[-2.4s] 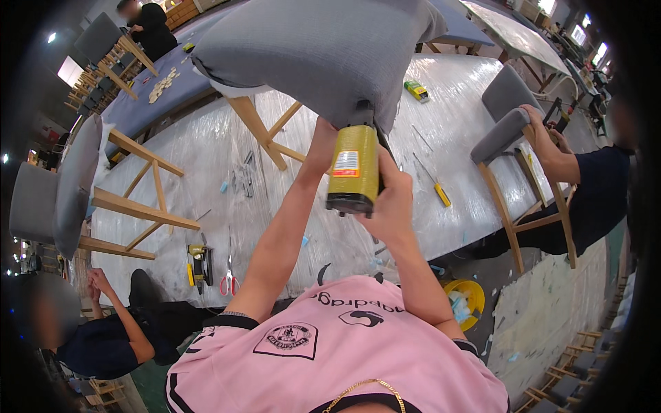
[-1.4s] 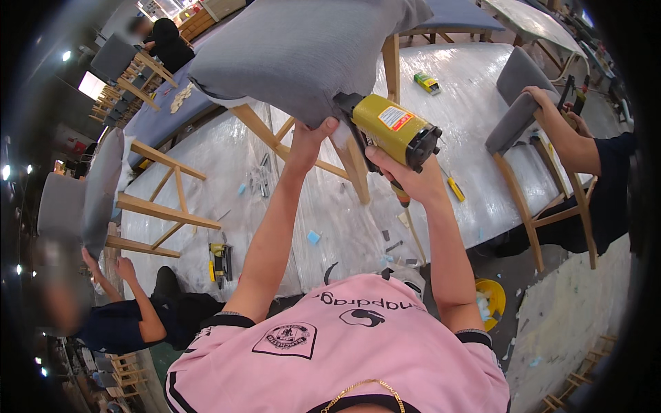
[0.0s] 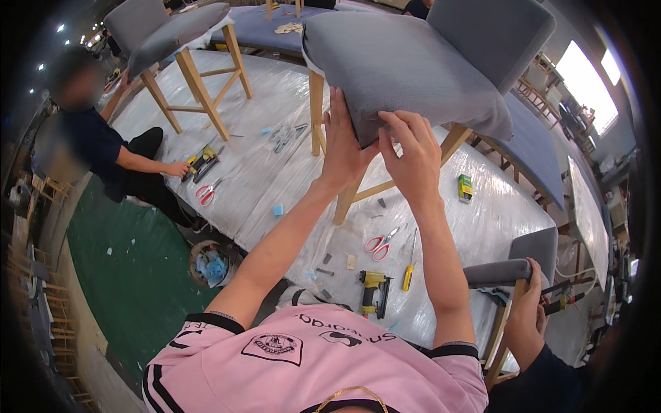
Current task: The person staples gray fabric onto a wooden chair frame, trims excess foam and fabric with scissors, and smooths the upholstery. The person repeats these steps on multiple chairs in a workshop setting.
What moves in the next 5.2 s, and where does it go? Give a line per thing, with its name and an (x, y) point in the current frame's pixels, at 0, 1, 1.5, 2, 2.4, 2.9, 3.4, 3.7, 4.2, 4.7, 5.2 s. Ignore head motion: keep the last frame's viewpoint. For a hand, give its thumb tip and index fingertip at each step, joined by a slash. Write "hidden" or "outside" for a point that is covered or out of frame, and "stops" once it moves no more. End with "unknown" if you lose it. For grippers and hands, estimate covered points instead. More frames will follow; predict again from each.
red and white scissors: (381, 245) (381, 245) (381, 245) (381, 245) (381, 245) (381, 245) (381, 245) (385, 240) (399, 227) (395, 185) (388, 183)
small blue foam piece: hidden hidden hidden hidden hidden (370, 143) (337, 143) (357, 141) stops
left hand: (387, 140)/(335, 92) (373, 141)/(330, 91) (377, 142)/(331, 94) (330, 125)/(334, 134) (333, 129)/(330, 143) (339, 114)/(335, 119) (324, 141)/(311, 137) (343, 144)/(325, 134) (360, 150)/(351, 159) (354, 144)/(338, 155) (358, 144)/(342, 158)
right hand: (385, 131)/(384, 116) (374, 125)/(381, 128) (384, 138)/(387, 134) (370, 151)/(363, 161) (381, 141)/(376, 154) (388, 145)/(374, 155) (378, 262)/(379, 260) (366, 248)/(367, 245) (373, 241)/(385, 223) (359, 196)/(368, 151) (355, 187)/(360, 153)

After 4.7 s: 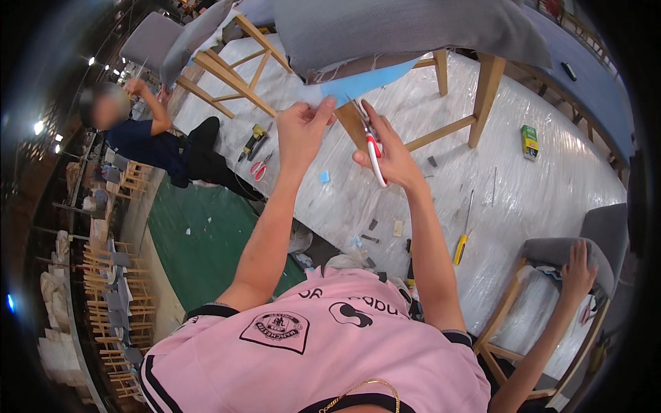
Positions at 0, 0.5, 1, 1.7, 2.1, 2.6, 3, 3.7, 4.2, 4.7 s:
red and white scissors: (371, 139) (367, 138) (380, 140) (419, 98) (408, 85) (383, 84) (390, 83) (434, 274) (435, 258) (447, 291)
small blue foam piece: (335, 92) (335, 91) (337, 91) (334, 95) (339, 93) (342, 99) (345, 97) (313, 120) (404, 220) (425, 285)
left hand: (334, 100)/(327, 116) (334, 99)/(330, 117) (334, 99)/(337, 109) (311, 90)/(332, 95) (335, 97)/(339, 99) (341, 102)/(346, 104) (338, 101)/(343, 106) (308, 116)/(312, 120) (401, 222)/(401, 219) (402, 256)/(407, 251)
right hand: (350, 157)/(368, 105) (347, 147)/(360, 108) (365, 147)/(371, 125) (415, 109)/(415, 98) (415, 106)/(407, 82) (398, 106)/(398, 80) (400, 107)/(396, 79) (425, 271)/(425, 262) (427, 250)/(435, 234) (437, 286)/(445, 279)

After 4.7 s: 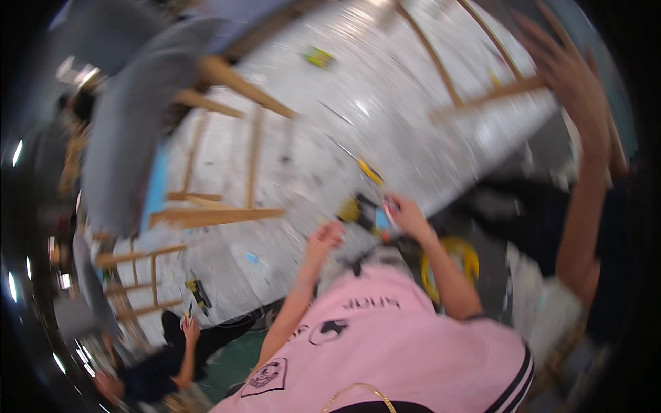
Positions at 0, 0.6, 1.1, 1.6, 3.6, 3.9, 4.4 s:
red and white scissors: (388, 204) (460, 239) (286, 149) (189, 133) (168, 142) (164, 139) (160, 157)
left hand: (338, 228)/(339, 221) (312, 219)/(317, 215) (162, 207)/(170, 197) (151, 217)/(158, 212) (156, 205)/(161, 205) stops
right hand: (388, 208)/(388, 197) (454, 242)/(458, 236) (281, 170)/(273, 152) (195, 157)/(185, 133) (179, 158)/(176, 143) (177, 157)/(181, 141) (171, 173)/(171, 157)

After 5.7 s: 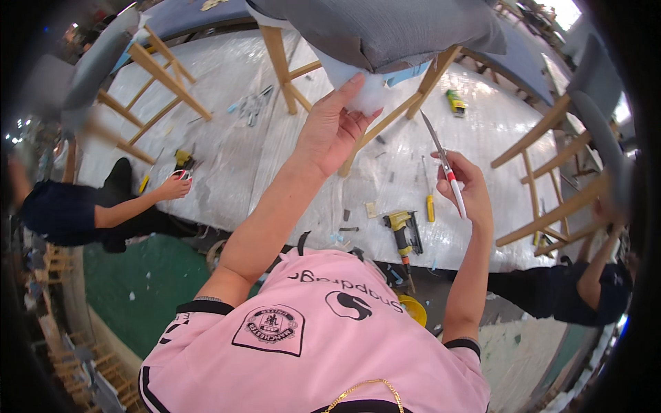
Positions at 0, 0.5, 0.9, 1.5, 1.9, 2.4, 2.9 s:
red and white scissors: (447, 170) (438, 147) (422, 128) (420, 135) (423, 135) (333, 183) (337, 129)
left hand: (358, 78)/(359, 75) (370, 86)/(381, 91) (375, 93)/(388, 100) (377, 95)/(389, 101) (383, 101)/(390, 105) (341, 62)/(357, 59) (348, 68)/(358, 62)
right hand: (431, 184)/(433, 155) (414, 158)/(428, 141) (390, 139)/(421, 123) (381, 143)/(422, 119) (396, 142)/(423, 116) (320, 170)/(345, 159) (318, 116)/(346, 110)

